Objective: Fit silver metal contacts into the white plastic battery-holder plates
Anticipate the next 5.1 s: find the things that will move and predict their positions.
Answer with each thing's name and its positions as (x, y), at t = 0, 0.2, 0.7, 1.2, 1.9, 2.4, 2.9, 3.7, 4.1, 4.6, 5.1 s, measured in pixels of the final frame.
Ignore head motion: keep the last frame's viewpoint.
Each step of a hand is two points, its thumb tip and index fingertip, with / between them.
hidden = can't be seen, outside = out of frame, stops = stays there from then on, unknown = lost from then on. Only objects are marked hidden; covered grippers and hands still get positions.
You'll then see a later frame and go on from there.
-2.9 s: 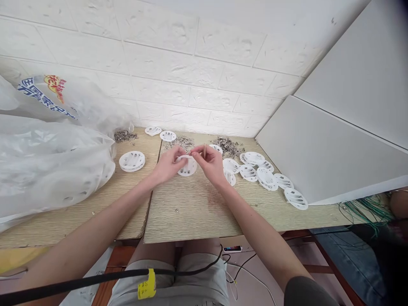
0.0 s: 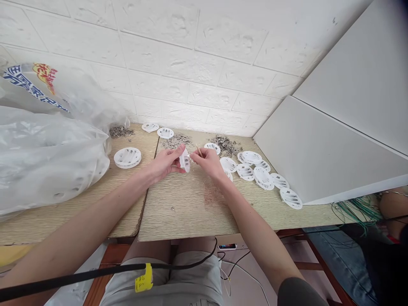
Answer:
white slotted plastic plate: (185, 160) (185, 160) (185, 161) (185, 162) (185, 164) (177, 156) (176, 156) (176, 156) (176, 156) (176, 156) (177, 160)
thin wooden stick: (198, 150) (198, 150) (199, 150) (197, 152) (193, 154) (190, 151) (188, 155) stops
left hand: (186, 143)/(187, 159) (187, 143)/(188, 159) (189, 146)/(186, 162) (188, 145)/(185, 163) (192, 150)/(186, 164) (175, 139)/(178, 152) (172, 146)/(175, 149) (172, 147)/(174, 150) (172, 146)/(175, 148) (171, 147)/(175, 149) (173, 147)/(171, 158)
right hand: (191, 155)/(198, 161) (191, 156)/(198, 161) (190, 156)/(197, 161) (188, 157)/(196, 162) (188, 154)/(193, 166) (194, 148)/(189, 154) (188, 156)/(186, 161) stops

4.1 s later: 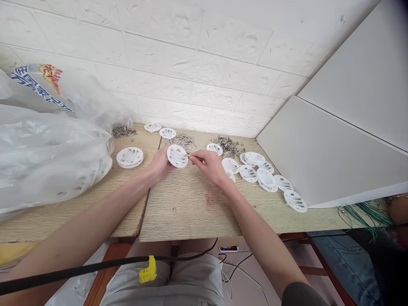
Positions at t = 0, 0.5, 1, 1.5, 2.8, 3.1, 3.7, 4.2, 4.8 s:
white slotted plastic plate: (178, 156) (178, 157) (179, 160) (183, 165) (182, 161) stops
left hand: (174, 147)/(177, 149) (173, 147)/(177, 149) (176, 147)/(173, 158) (178, 151)/(177, 164) (176, 148)/(175, 162) (176, 149)/(176, 163) (175, 147)/(174, 159) stops

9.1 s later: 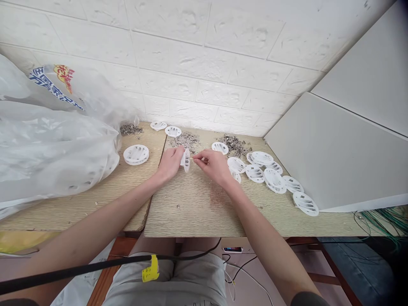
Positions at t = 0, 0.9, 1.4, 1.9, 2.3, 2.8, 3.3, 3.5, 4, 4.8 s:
white slotted plastic plate: (186, 160) (186, 160) (188, 157) (200, 156) (198, 156) (198, 158) (194, 163) (186, 163) (182, 175) (183, 176)
thin wooden stick: (193, 158) (192, 159) (195, 151) (200, 150) (203, 150) (208, 149) (201, 153) (215, 143) (223, 140) (227, 139)
left hand: (183, 147)/(180, 159) (182, 150)/(181, 160) (187, 147)/(186, 156) (195, 151)/(193, 151) (195, 153)/(192, 154) (190, 149)/(190, 150) (190, 155)/(190, 154) (189, 155)/(188, 155) (183, 168)/(186, 175) (182, 167)/(184, 169)
right hand: (196, 159)/(193, 160) (195, 159)/(191, 163) (195, 154)/(193, 153) (198, 149)/(198, 154) (196, 152)/(199, 157) (201, 149)/(200, 153) (195, 152)/(192, 152) (208, 142)/(205, 140) (216, 142)/(216, 137) (219, 141)/(218, 138)

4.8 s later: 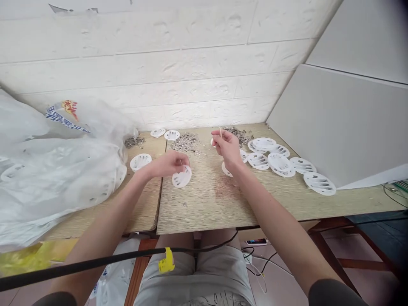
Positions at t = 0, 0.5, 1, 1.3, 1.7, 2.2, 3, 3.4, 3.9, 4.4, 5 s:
white slotted plastic plate: (182, 176) (142, 159) (139, 161) (136, 161) (131, 161) stops
white slotted plastic plate: (229, 168) (229, 168) (229, 168) (229, 168) (229, 168) (220, 172) (205, 178) (193, 158) (188, 153) (185, 151) (188, 147)
thin wooden stick: (221, 133) (214, 136) (214, 136) (227, 143) (218, 143) (194, 146) (207, 141) (207, 144) (208, 144) (209, 140) (211, 138)
left hand: (183, 168)/(185, 169) (139, 150)/(140, 149) (137, 155)/(138, 161) (157, 144)/(153, 140) (226, 191)/(233, 174) (216, 182)/(214, 176) (206, 173)/(205, 161) (191, 153)/(190, 145) (186, 151)/(182, 144) (184, 147)/(183, 147) (192, 151)/(189, 139)
right hand: (213, 137)/(212, 134) (208, 139)/(206, 138) (210, 139)/(207, 138) (229, 146)/(224, 147) (216, 146)/(216, 149) (192, 149)/(195, 151) (199, 145)/(200, 146) (201, 146)/(203, 151) (201, 147)/(203, 150) (197, 145)/(199, 144) (198, 141)/(200, 142)

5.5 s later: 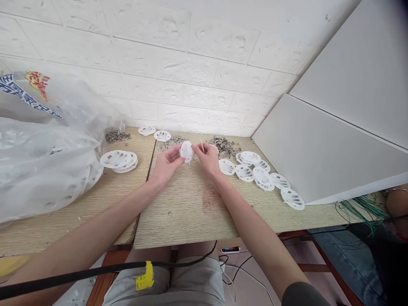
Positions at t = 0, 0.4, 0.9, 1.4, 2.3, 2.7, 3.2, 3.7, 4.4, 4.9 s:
white slotted plastic plate: (186, 152) (187, 153) (188, 155) (186, 155) (186, 153) (182, 160) stops
thin wooden stick: (203, 148) (201, 147) (200, 149) (192, 151) (197, 145) (194, 149) (193, 150) stops
left hand: (190, 158)/(188, 144) (190, 159)/(190, 145) (192, 162)/(191, 147) (190, 161)/(190, 147) (188, 156)/(183, 146) (185, 151)/(182, 151) (188, 151)/(185, 154) stops
right hand: (193, 146)/(195, 151) (193, 147)/(194, 152) (192, 150)/(195, 155) (192, 152)/(190, 157) (191, 149)/(194, 154) (187, 149)/(192, 156) (186, 150)/(190, 157) stops

